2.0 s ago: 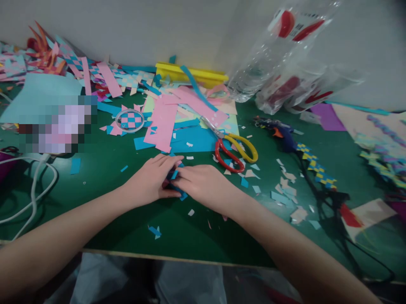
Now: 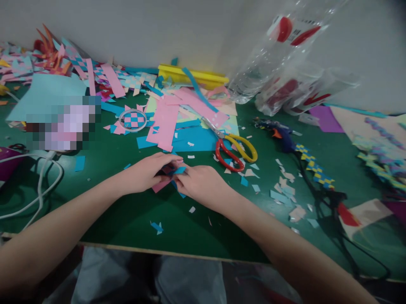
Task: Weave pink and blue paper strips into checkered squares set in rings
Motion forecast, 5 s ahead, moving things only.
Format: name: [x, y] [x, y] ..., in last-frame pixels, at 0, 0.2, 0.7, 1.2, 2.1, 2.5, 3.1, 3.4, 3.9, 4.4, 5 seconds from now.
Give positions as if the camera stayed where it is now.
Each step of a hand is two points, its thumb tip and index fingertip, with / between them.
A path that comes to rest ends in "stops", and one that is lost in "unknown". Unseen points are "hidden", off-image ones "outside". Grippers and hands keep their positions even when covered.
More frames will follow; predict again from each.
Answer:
left hand: [164, 177]/[182, 161] [165, 177]/[183, 161] [166, 177]/[181, 161] [182, 189]/[186, 158] [181, 189]/[188, 153] [181, 187]/[188, 154] [180, 189]/[186, 155] [180, 190]/[185, 155] [180, 190]/[185, 154] [181, 190]/[186, 154] [167, 174]/[179, 163]
right hand: [177, 177]/[180, 179] [178, 177]/[180, 179] [178, 178]/[177, 181] [175, 176]/[178, 179] [179, 177]/[174, 179] [178, 179]/[181, 182] [176, 179]/[177, 179] [177, 181]/[177, 179] [175, 178]/[175, 178] [175, 176]/[170, 178] [177, 173]/[175, 176]

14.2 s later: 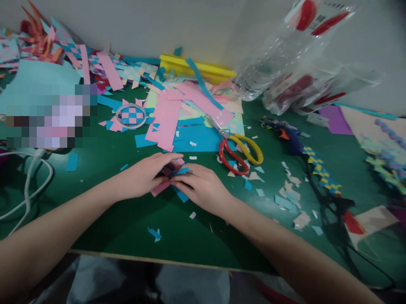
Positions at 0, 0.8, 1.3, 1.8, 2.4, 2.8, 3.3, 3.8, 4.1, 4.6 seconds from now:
right hand: [173, 181]/[170, 181] [174, 181]/[175, 181] [174, 178]/[173, 180] [174, 180]/[174, 182] [177, 177]/[180, 182] [181, 180]/[176, 181] [185, 180]/[175, 178] [179, 181]/[174, 179] [176, 180]/[175, 179] [180, 179]/[178, 182]

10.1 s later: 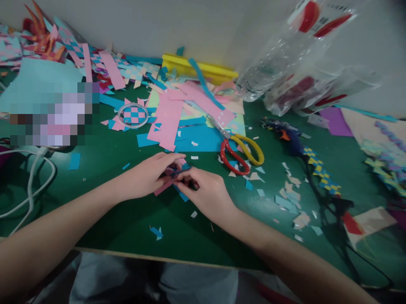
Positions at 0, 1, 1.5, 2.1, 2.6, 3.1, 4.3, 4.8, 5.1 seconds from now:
right hand: [179, 181]/[177, 181] [180, 180]/[175, 184] [180, 180]/[176, 183] [180, 182]/[181, 187] [183, 183]/[183, 189] [184, 185]/[187, 191] [209, 146]/[207, 145] [215, 144]/[210, 150] [211, 146]/[206, 145]

